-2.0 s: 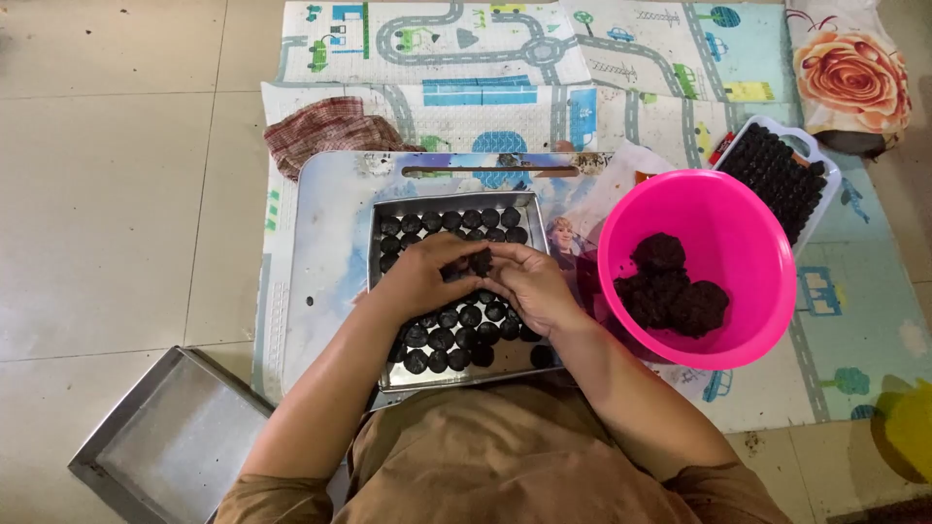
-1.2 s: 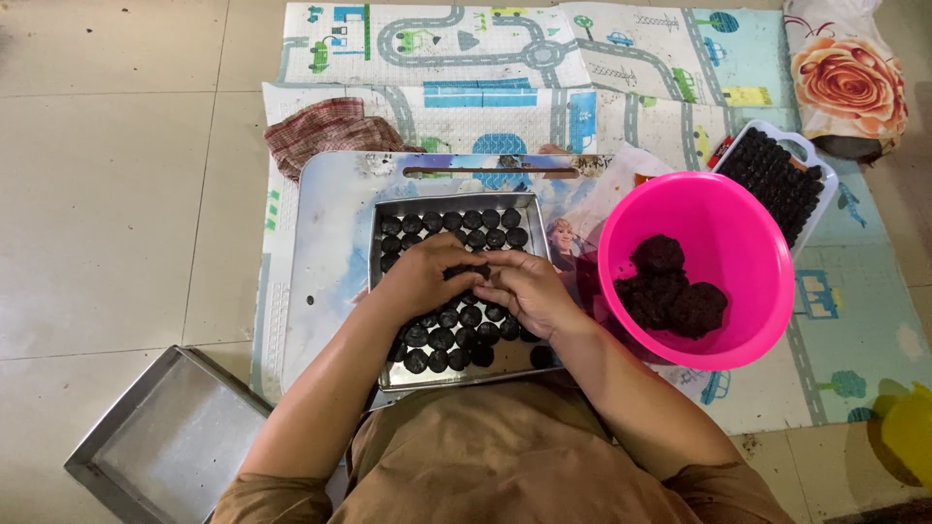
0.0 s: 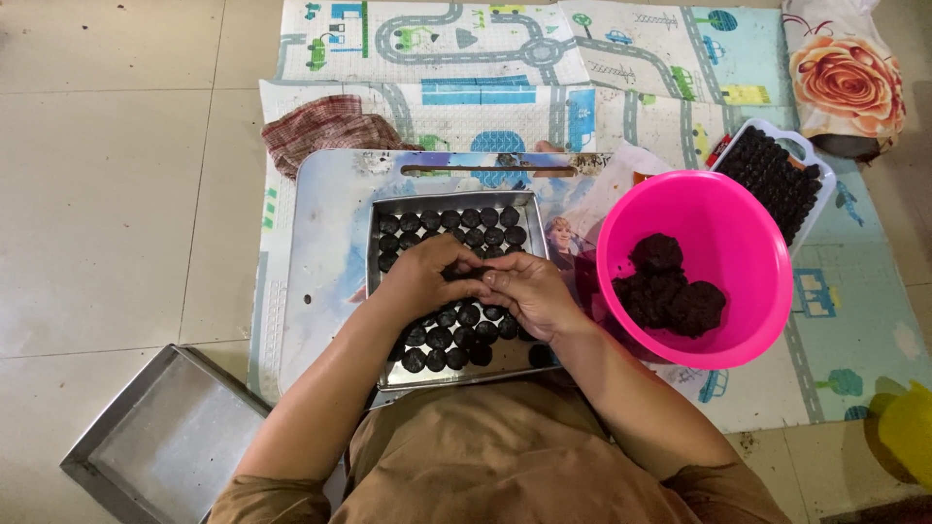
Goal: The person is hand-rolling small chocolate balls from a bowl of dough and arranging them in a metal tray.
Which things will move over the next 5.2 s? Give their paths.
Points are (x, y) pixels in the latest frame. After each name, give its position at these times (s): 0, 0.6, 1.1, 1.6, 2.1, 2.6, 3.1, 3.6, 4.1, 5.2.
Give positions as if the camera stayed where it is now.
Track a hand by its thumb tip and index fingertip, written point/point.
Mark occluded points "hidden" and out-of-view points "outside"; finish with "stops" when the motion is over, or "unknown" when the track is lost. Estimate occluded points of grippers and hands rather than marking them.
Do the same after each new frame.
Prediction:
small piece of chocolate dough: (472, 271) hidden hidden hidden hidden hidden hidden (447, 297) (458, 289) (464, 287)
left hand: (484, 291)/(476, 265) (474, 305)/(482, 234) (350, 288)/(446, 237) (388, 282)/(497, 249) (355, 284)/(459, 237) (396, 262)/(471, 247) (339, 264)/(413, 256) (445, 315)/(456, 250) (469, 320)/(473, 266) (467, 302)/(462, 253)
right hand: (490, 278)/(490, 263) (537, 242)/(533, 281) (441, 349)/(415, 314) (415, 401)/(385, 337) (452, 372)/(448, 341) (443, 373)/(430, 307) (438, 355)/(446, 283) (444, 317)/(442, 277) (457, 337)/(456, 300) (462, 306)/(462, 283)

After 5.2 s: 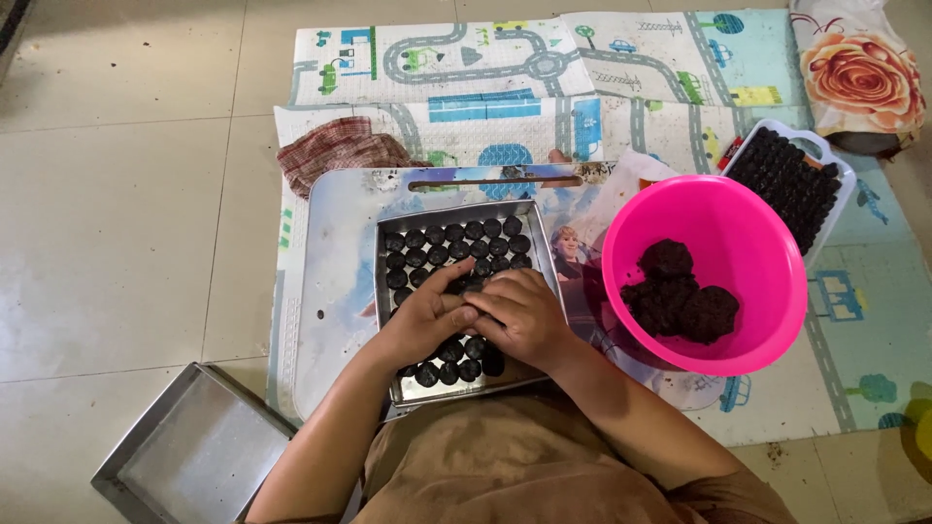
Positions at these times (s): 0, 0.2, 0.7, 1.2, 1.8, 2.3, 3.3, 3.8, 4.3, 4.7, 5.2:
left hand: (471, 312)/(467, 263) (471, 311)/(459, 253) (470, 310)/(476, 287) (471, 310)/(475, 316) (477, 316)/(464, 338) (477, 322)/(468, 339) (476, 315)/(474, 312) (473, 306)/(474, 292) (474, 309)/(477, 291) (472, 308)/(473, 315) (475, 307)/(475, 306)
right hand: (465, 316)/(464, 293) (461, 317)/(459, 279) (466, 313)/(481, 291) (461, 320)/(471, 297) (467, 315)/(465, 301) (468, 320)/(460, 300) (469, 312)/(461, 290) (475, 305)/(471, 289) stops

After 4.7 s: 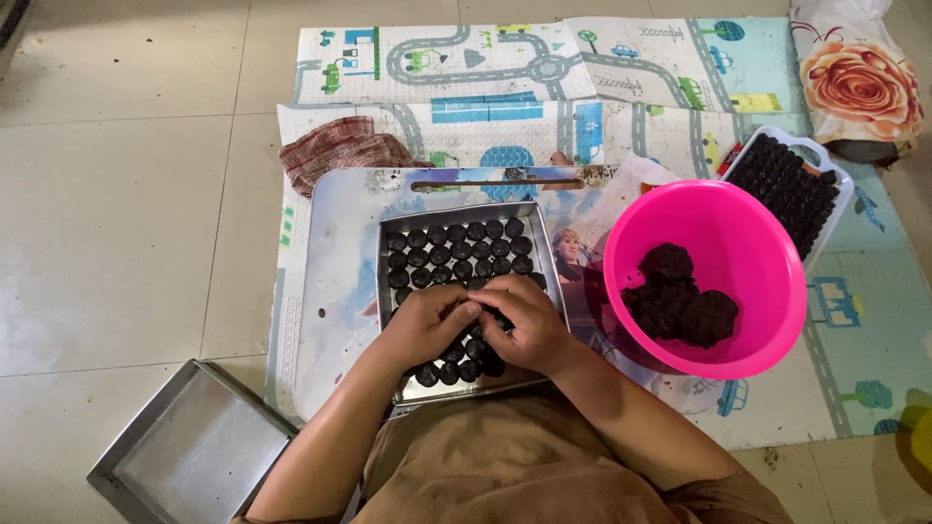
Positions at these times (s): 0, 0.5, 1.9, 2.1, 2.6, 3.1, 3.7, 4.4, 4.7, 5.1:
left hand: (472, 308)/(474, 315) (476, 306)/(475, 306) (474, 309)/(468, 311) (475, 311)/(470, 307) (454, 294)/(463, 287) (464, 298)/(473, 268) (470, 302)/(467, 311) (467, 295)/(463, 308) (469, 299)/(464, 321) (471, 300)/(470, 309)

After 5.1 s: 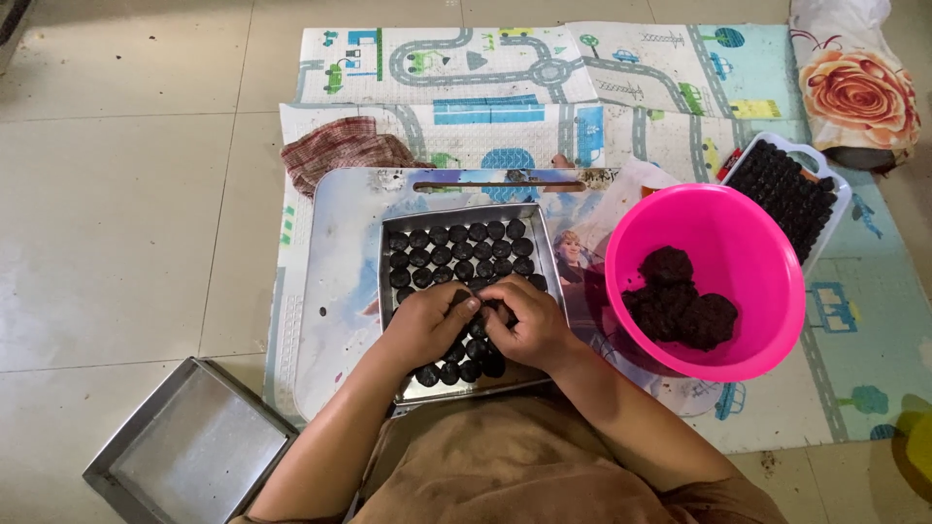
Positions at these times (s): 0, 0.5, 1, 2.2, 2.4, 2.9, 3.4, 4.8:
left hand: (472, 300)/(470, 310) (469, 300)/(471, 312) (466, 300)/(484, 287) (464, 303)/(478, 279) (469, 308)/(482, 290) (470, 310)/(475, 272) (471, 302)/(471, 291) (476, 312)/(478, 281)
right hand: (485, 307)/(480, 295) (484, 307)/(478, 297) (486, 306)/(479, 296) (509, 314)/(486, 287) (505, 318)/(487, 290) (486, 303)/(480, 292) stops

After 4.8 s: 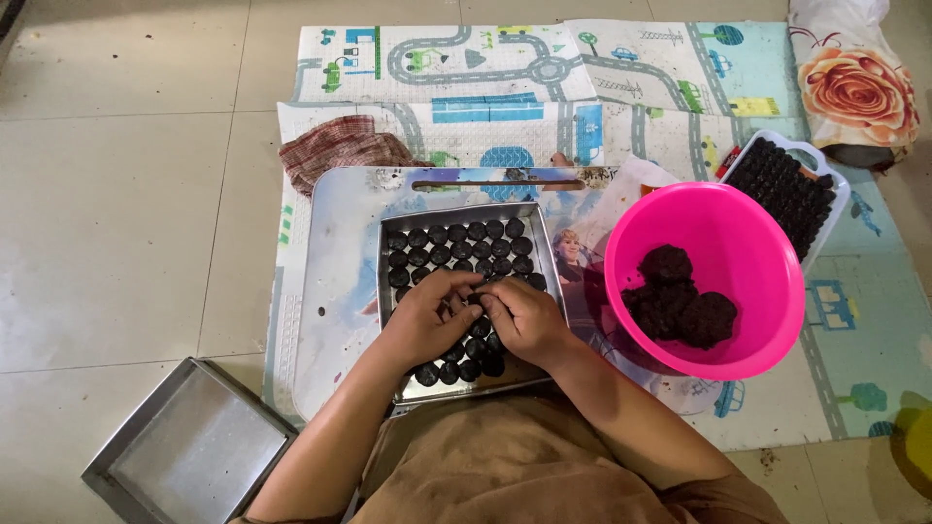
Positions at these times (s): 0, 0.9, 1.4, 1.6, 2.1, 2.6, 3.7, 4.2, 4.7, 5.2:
left hand: (474, 311)/(476, 279) (465, 294)/(466, 268) (472, 299)/(480, 285) (469, 296)/(478, 285) (469, 299)/(472, 290) (461, 292)/(460, 286) (468, 300)/(466, 292) (469, 301)/(468, 292) (476, 306)/(472, 313) (468, 297)/(473, 282)
right hand: (486, 296)/(479, 295) (486, 299)/(475, 281) (481, 301)/(480, 290) (480, 304)/(480, 292) (484, 300)/(484, 296) (491, 299)/(483, 284) (489, 302)/(483, 283) (481, 311)/(478, 279) (476, 312)/(471, 286) (482, 316)/(474, 276)

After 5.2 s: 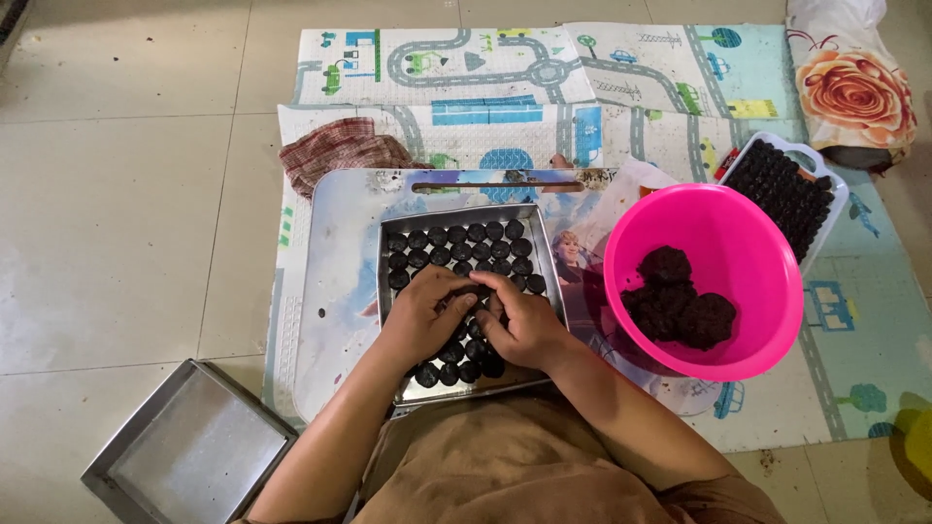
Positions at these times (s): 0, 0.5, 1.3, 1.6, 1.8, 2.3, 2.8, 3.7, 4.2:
right hand: (482, 317)/(474, 278) (487, 310)/(478, 286) (483, 311)/(482, 307) (482, 305)/(487, 319) (478, 311)/(488, 318) (497, 308)/(482, 289) (499, 303)/(475, 278) (486, 302)/(478, 291) (486, 308)/(478, 288)

